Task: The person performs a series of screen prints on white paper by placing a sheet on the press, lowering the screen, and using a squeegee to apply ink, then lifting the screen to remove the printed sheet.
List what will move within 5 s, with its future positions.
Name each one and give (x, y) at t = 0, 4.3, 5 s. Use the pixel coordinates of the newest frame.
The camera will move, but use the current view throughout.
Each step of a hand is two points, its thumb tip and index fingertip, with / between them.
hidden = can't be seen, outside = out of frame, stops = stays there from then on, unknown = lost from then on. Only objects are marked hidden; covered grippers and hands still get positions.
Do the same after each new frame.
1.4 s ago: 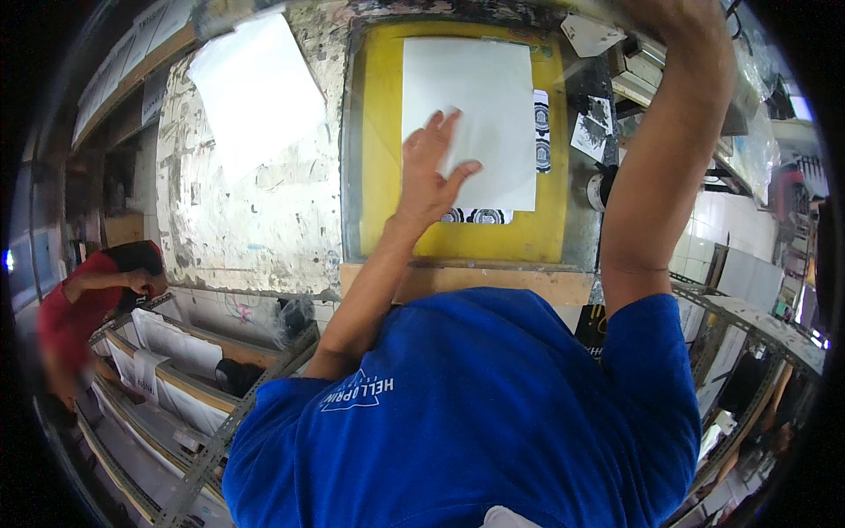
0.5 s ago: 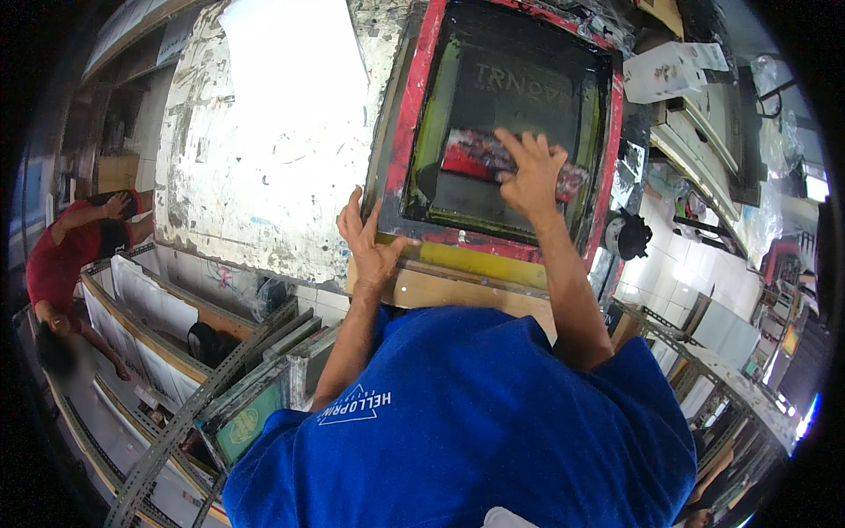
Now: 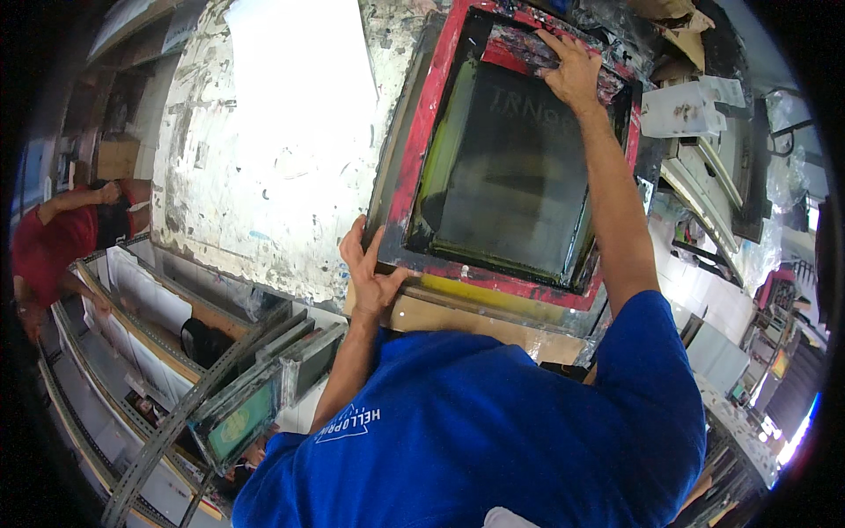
red-framed printing screen: (512, 156) (670, 103) (552, 186)
ink-stained red squeegee: (552, 63) hidden (544, 247)
left hand: (416, 270)/(386, 227) (544, 231)/(556, 191) (421, 257)/(366, 187)

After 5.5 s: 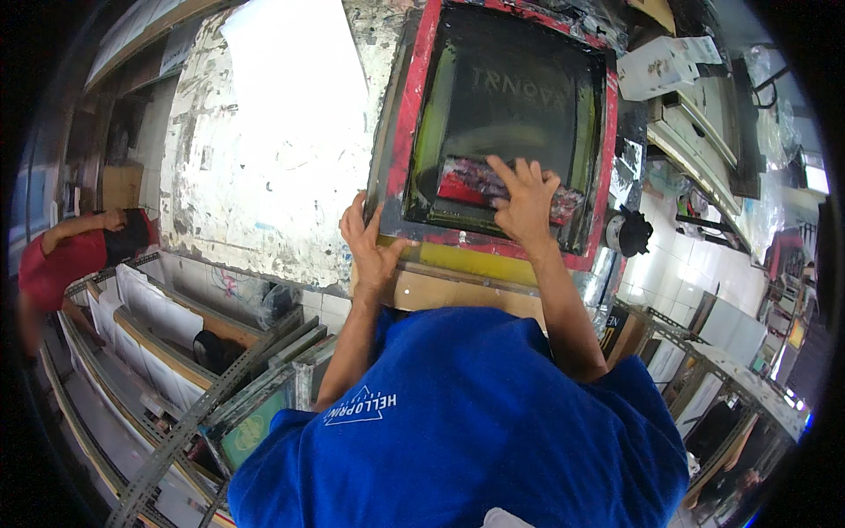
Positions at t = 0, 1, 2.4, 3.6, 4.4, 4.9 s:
red-framed printing screen: (504, 129) (503, 131) (643, 12) outside outside (621, 11)
ink-stained red squeegee: (510, 191) (529, 49) hidden outside outside (614, 2)
white paper sheet: hidden hidden (541, 139) (209, 197) stops
white paper sheet: hidden hidden hidden (295, 59) (391, 113) (513, 135)
left hand: (416, 243)/(383, 203) (416, 250)/(382, 208) (461, 50)/(452, 44) (331, 84)/(322, 69) (444, 152)/(431, 120) (527, 196)/(540, 163)
right hand: (500, 203)/(490, 159) (518, 52)/(504, 27) outside (689, 10)/outside (677, 10)/outside unknown

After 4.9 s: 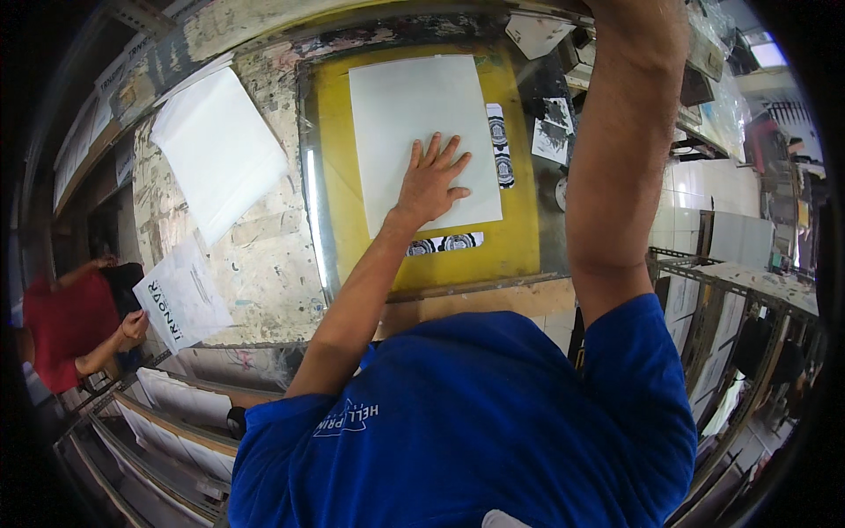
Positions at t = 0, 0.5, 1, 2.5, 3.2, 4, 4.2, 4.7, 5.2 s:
red-framed printing screen: (343, 12) (319, 27) (389, 145) (413, 139) (420, 129) (389, 69) (381, 60) (351, 42) (315, 48)
ink-stained red squeegee: outside (385, 58) (391, 126) (409, 28) (429, 205) (405, 26) (403, 9) outside outside
white paper sheet: (424, 143) (426, 151) (397, 241) hidden hidden (424, 189) (427, 181) (358, 168) (217, 248)
left hand: (465, 192)/(466, 155) (471, 202)/(471, 163) (316, 231)/(240, 197) (377, 281)/(334, 256) (353, 274)/(304, 253) (345, 96)/(319, 86) (347, 87)/(324, 78) (257, 132)/(250, 127) (170, 289)/(169, 296)
right hand: outside outside (437, 153)/(390, 96) (399, 33)/(380, 12) (447, 209)/(412, 163) (410, 88)/outside (409, 56)/outside (406, 16)/outside outside

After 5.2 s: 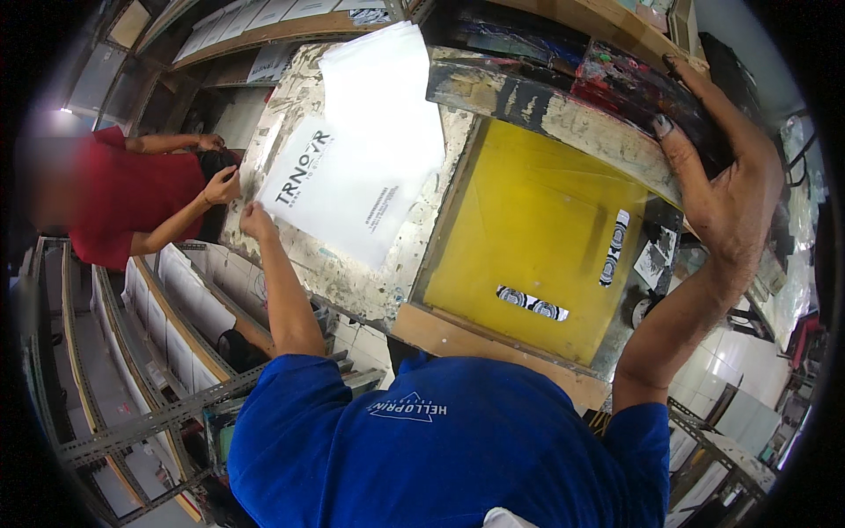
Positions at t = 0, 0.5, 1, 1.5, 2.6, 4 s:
red-framed printing screen: (581, 112) (586, 107) (609, 112) (630, 123) (560, 214) (559, 211)
ink-stained red squeegee: (647, 95) (652, 86) (667, 95) hidden (550, 290) (608, 118)
white paper sheet: hidden (392, 104) (492, 190) (558, 216) hidden hidden
left hand: (261, 194)/(255, 200) (431, 138)/(424, 131) (512, 222)/(511, 190) (567, 259)/(579, 226) (465, 297)/(443, 249) (460, 304)/(438, 263)
right hand: (674, 134)/(677, 72) (671, 117)/(676, 57) (678, 116)/(696, 59) (676, 112)/(693, 62) (539, 292)/(541, 255) (601, 121)/(607, 92)

